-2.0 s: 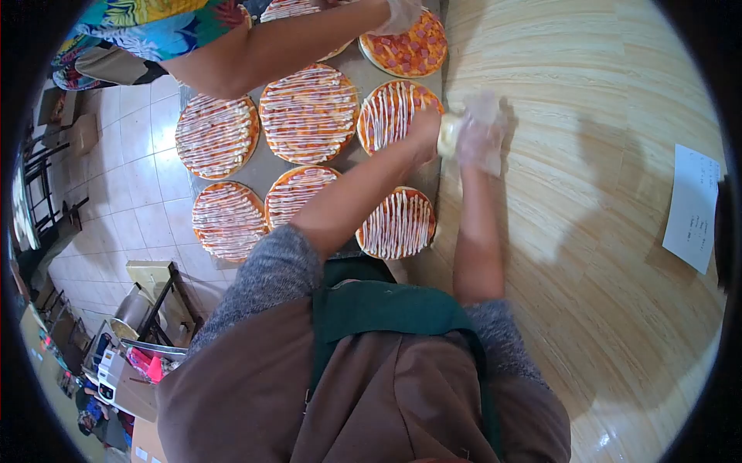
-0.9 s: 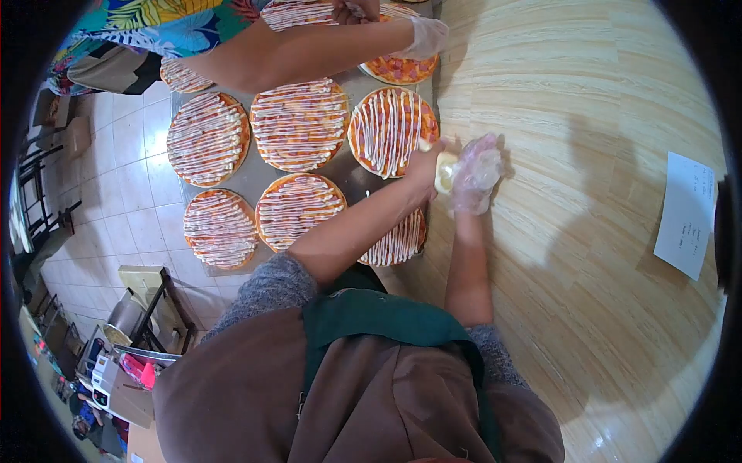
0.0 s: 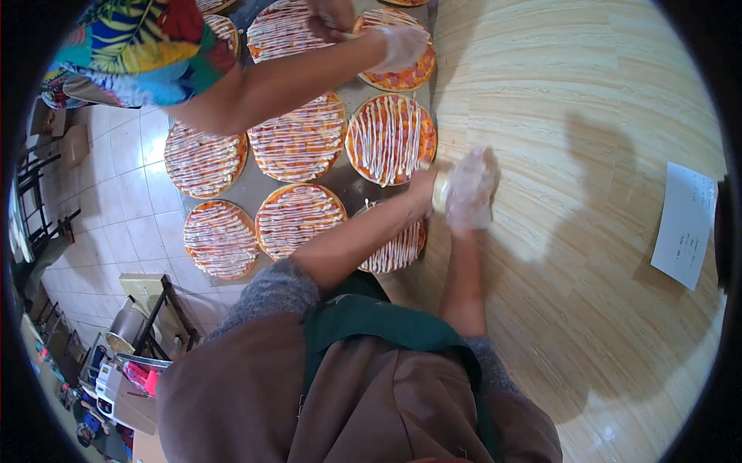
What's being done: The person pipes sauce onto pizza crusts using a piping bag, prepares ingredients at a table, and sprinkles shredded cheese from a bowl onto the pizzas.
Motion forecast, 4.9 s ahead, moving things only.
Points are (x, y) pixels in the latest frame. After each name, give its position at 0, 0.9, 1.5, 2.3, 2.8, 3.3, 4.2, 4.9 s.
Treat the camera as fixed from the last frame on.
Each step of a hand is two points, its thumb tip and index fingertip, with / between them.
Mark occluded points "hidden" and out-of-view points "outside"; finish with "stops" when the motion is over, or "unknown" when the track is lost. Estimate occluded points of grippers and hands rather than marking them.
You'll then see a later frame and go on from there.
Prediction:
piping bag of white sauce: (445, 191) (454, 161) (438, 175) (384, 291) outside outside (242, 420) (236, 424)
left hand: (441, 165)/(443, 174) (454, 147)/(458, 155) (427, 136)/(429, 147) (385, 196)/(408, 203) (250, 381)/(259, 372) (215, 413)/(213, 404) (252, 404)/(253, 400) (163, 409)/(163, 404)
right hand: (462, 165)/(472, 153) (463, 150)/(479, 137) (461, 162)/(471, 151) (453, 265)/(434, 254) (267, 434)/(262, 425) (210, 451)/(220, 446) (236, 420)/(229, 417) (123, 316)/(127, 302)

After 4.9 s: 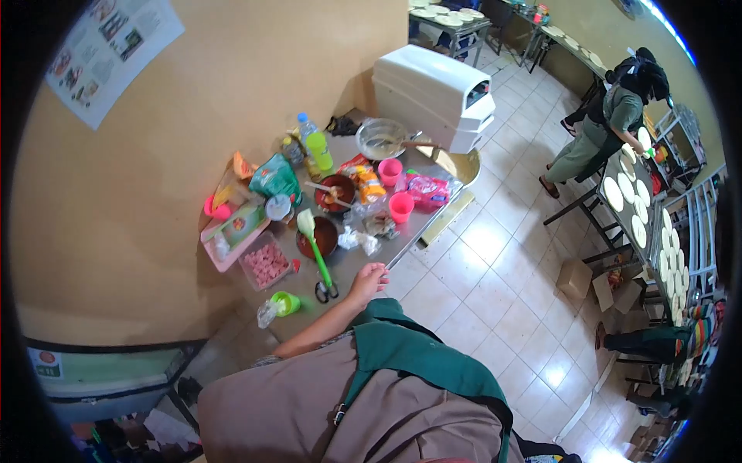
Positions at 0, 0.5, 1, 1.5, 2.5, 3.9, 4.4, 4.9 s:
left hand: (380, 268)/(383, 267) (485, 199)/(483, 200) (598, 152)/(593, 148) (574, 73)/(574, 71) outside (342, 3)/(340, 5) outside outside
right hand: (460, 358)/(457, 361) (526, 285)/(518, 292) (618, 167)/(603, 160) (577, 56)/(560, 48) outside outside outside (422, 4)/(428, 4)

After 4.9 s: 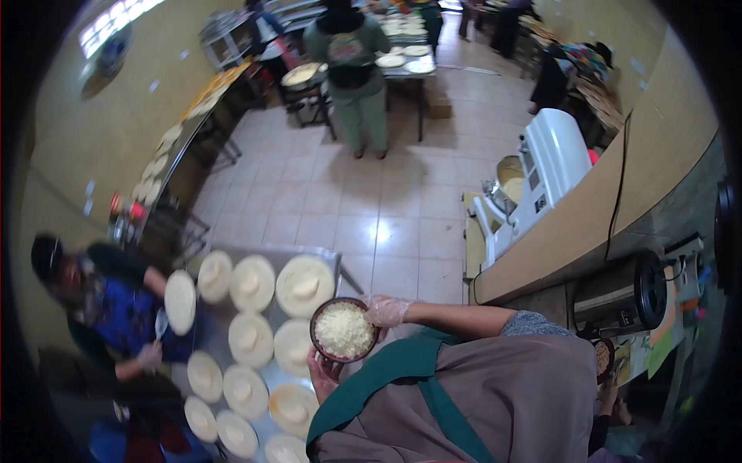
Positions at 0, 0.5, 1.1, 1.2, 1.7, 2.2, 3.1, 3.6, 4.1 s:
brown bowl of shredded cheese: (343, 330) (397, 158) (452, 60) (463, 56) (504, 44) (562, 45) (612, 78) (618, 96) (614, 98)
left hand: (305, 361)/(318, 345) (371, 170)/(376, 178) (435, 66)/(441, 75) (445, 64)/(451, 73) (491, 51)/(495, 59) (553, 64)/(555, 69) (603, 87)/(604, 92) (612, 92)/(611, 98) (616, 91)/(613, 95)
right hand: (365, 320)/(348, 311) (412, 164)/(401, 163) (486, 87)/(485, 95) (495, 92)/(493, 99) (506, 47)/(508, 46) (556, 60)/(562, 61) (622, 95)/(621, 96) (639, 143)/(637, 146) (644, 136)/(637, 134)

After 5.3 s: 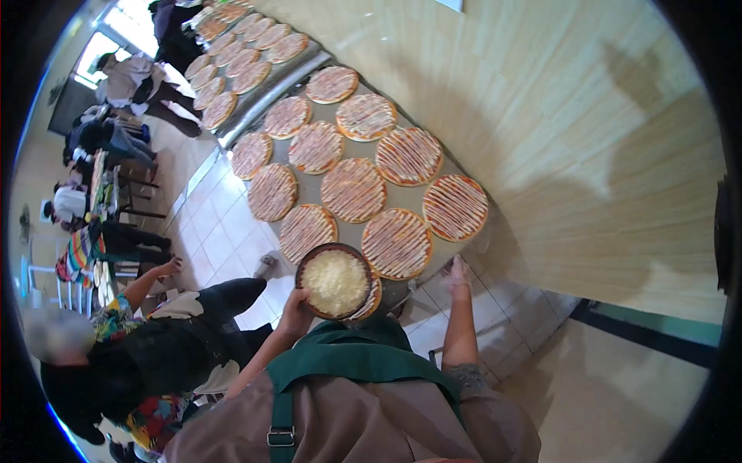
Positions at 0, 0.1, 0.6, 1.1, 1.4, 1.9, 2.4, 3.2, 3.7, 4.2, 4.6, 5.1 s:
brown bowl of shredded cheese: (334, 281) (335, 277) (336, 268) (271, 267) (277, 270) (319, 263) (345, 214) (324, 195) (327, 208) (333, 217) (333, 212) (345, 211)
left hand: (305, 291)/(322, 278) (306, 288)/(321, 277) (309, 277)/(318, 259) (252, 267)/(263, 255) (259, 271)/(270, 259) (298, 263)/(308, 253) (322, 207)/(334, 198) (303, 191)/(315, 185) (304, 205)/(316, 199) (310, 211)/(323, 204) (310, 205)/(323, 202) (323, 204)/(333, 196)
right hand: (457, 253)/(448, 255) (458, 259)/(459, 261) (317, 293)/(314, 256) (258, 284)/(259, 255) (268, 282)/(268, 262) (311, 254)/(316, 249) (474, 225)/(476, 222) (466, 180)/(471, 187) (443, 190)/(448, 194) (440, 217)/(444, 219) (461, 235)/(467, 233) (461, 213)/(462, 218)

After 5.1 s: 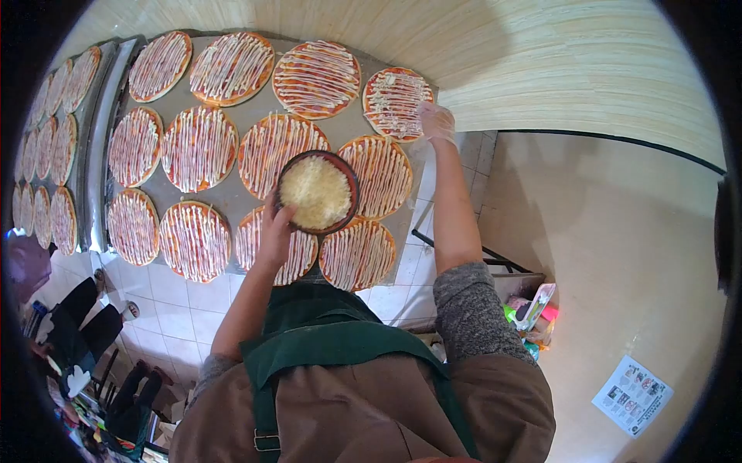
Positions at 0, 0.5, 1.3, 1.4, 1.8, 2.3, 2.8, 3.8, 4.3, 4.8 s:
brown bowl of shredded cheese: (317, 192) (366, 162) (318, 184) (309, 196) (283, 235) (280, 231) (270, 217) (280, 217) (317, 217) (345, 182)
left hand: (290, 207)/(282, 186) (347, 172)/(335, 151) (292, 203)/(277, 182) (283, 214)/(272, 192) (260, 257)/(248, 229) (257, 261)/(248, 229) (245, 242)/(240, 217) (257, 241)/(249, 213) (291, 232)/(283, 204) (325, 202)/(316, 176)
right hand: (423, 108)/(422, 113) (376, 176)/(378, 150) (432, 90)/(432, 83) (441, 88)/(433, 83) (424, 102)/(421, 97) (417, 108)/(414, 105) (418, 76)/(418, 79) (412, 111)/(414, 115) (401, 113)/(402, 114) (340, 202)/(341, 179)

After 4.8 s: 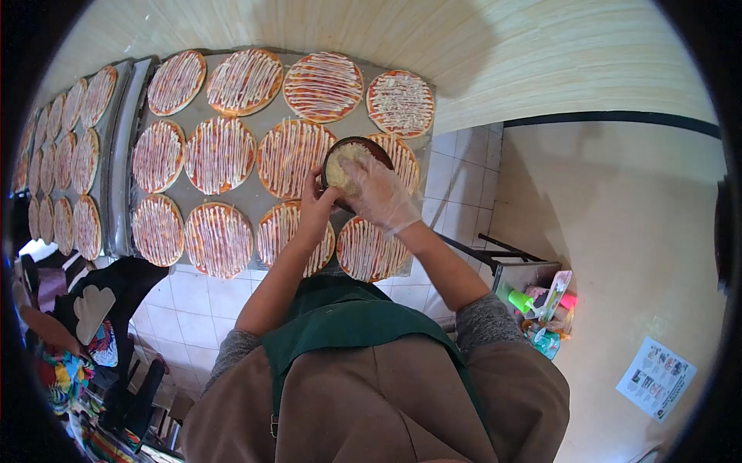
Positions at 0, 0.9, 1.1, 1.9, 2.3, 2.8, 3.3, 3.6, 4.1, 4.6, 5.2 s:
brown bowl of shredded cheese: (355, 171) (323, 199) (311, 203) (286, 260) (281, 281) (281, 286) (286, 281) (286, 277) (294, 273) (342, 246) (323, 247)
left hand: (338, 189)/(329, 168) (303, 211)/(293, 194) (291, 216)/(283, 198) (267, 280)/(262, 259) (263, 305)/(256, 279) (264, 310)/(257, 286) (268, 304)/(261, 280) (269, 301)/(261, 276) (275, 296)/(268, 270) (325, 263)/(313, 237) (303, 265)/(292, 245)
right hand: (350, 186)/(349, 166) (403, 153)/(405, 156) (387, 147)/(392, 144) (365, 182)/(366, 182) (401, 194)/(403, 193) (416, 183)/(421, 181) (408, 162)/(410, 164) (398, 171)/(399, 171) (415, 209)/(416, 210) (340, 261)/(333, 242) (397, 163)/(401, 155)

